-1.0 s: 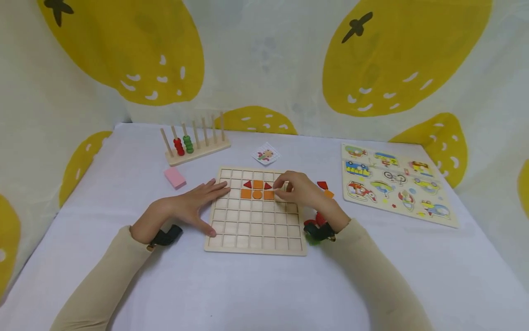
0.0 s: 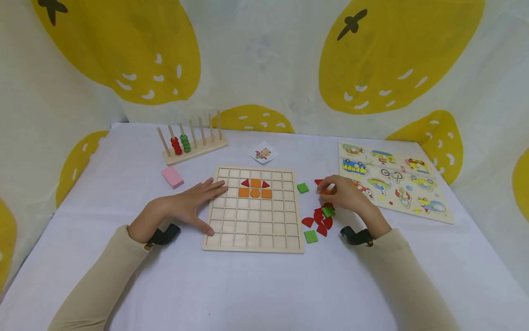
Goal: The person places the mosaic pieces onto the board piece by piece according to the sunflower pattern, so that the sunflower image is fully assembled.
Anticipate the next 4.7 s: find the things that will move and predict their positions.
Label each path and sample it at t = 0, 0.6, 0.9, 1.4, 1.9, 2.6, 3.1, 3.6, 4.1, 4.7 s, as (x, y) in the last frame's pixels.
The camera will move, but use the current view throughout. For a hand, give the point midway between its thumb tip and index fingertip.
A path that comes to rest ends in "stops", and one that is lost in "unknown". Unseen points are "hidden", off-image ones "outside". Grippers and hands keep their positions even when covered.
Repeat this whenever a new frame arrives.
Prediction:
orange square tile: (325, 193) (323, 194) (316, 193) (312, 193) (296, 195) (268, 204) (257, 205) stops
right hand: (324, 195) (325, 197) (320, 196) (315, 194) (300, 198) (270, 207) (260, 208) (258, 208) (271, 204) (298, 210)

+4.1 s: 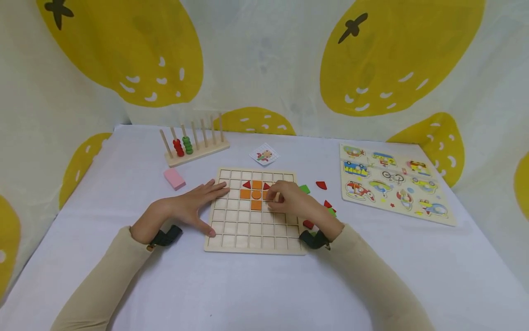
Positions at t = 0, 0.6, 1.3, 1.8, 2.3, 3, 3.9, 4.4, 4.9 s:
red quarter-circle tile: (308, 224) (308, 224) (308, 221) (308, 209) stops
red triangle tile: hidden hidden hidden hidden hidden (318, 209) (283, 207) (273, 207) (269, 205)
right hand: (272, 205) (299, 211) (315, 225) (315, 213) (325, 215) (321, 213) (284, 211) (275, 213) (272, 208)

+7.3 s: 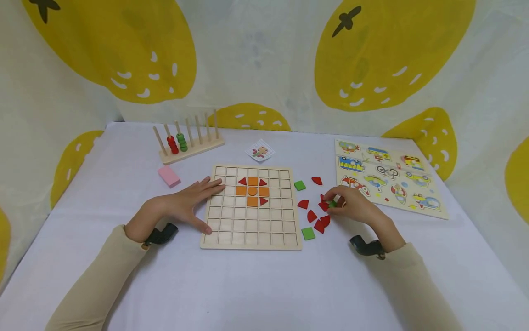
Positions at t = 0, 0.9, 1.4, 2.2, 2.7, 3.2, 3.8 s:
red triangle tile: (324, 199) (308, 196) (307, 195) (306, 195) (291, 194) (266, 194) (243, 201)
green square tile: (332, 204) hidden hidden hidden hidden (319, 197) (319, 197)
right hand: (331, 206) (317, 198) (312, 197) (310, 198) (295, 198) (269, 203) (247, 205)

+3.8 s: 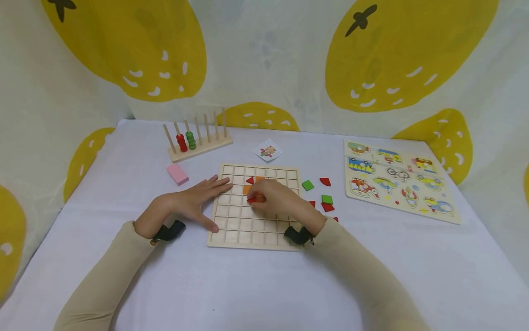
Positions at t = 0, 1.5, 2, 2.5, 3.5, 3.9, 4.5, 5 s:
green square tile: (308, 185) (308, 185) (308, 185) (308, 185) (308, 186) (307, 189) (308, 192) (294, 198)
right hand: (255, 205) (264, 202) (289, 202) (310, 204) (314, 193) (313, 191) (313, 193) (298, 201)

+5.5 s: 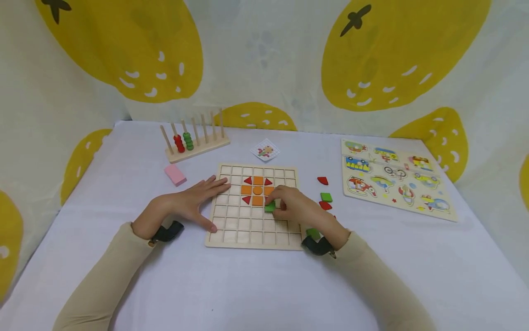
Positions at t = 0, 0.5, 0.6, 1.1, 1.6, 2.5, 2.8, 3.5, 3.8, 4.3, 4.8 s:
red quarter-circle tile: (308, 204) (308, 204) (308, 204) (308, 204) (308, 204) (307, 204) (307, 203) (286, 206) (275, 211) (269, 213) (270, 214)
green square tile: (270, 208) (258, 213) stops
right hand: (274, 211) (262, 217) (261, 217) (267, 213) (290, 207) (312, 207) (312, 206) (289, 210) (278, 215) (273, 218) (273, 215)

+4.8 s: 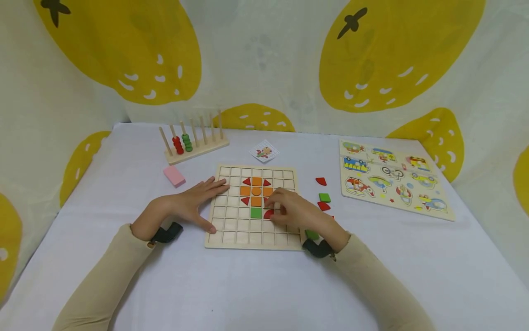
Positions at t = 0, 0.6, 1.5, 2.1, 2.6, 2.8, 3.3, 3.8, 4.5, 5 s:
red quarter-circle tile: (315, 218) (315, 218) (312, 215) (309, 211) (300, 210) (293, 213) (295, 213) (283, 211) (279, 214) (280, 215)
right hand: (272, 216) (301, 205) (317, 214) (315, 213) (306, 214) (298, 217) (298, 218) (285, 216) (283, 218) (294, 219)

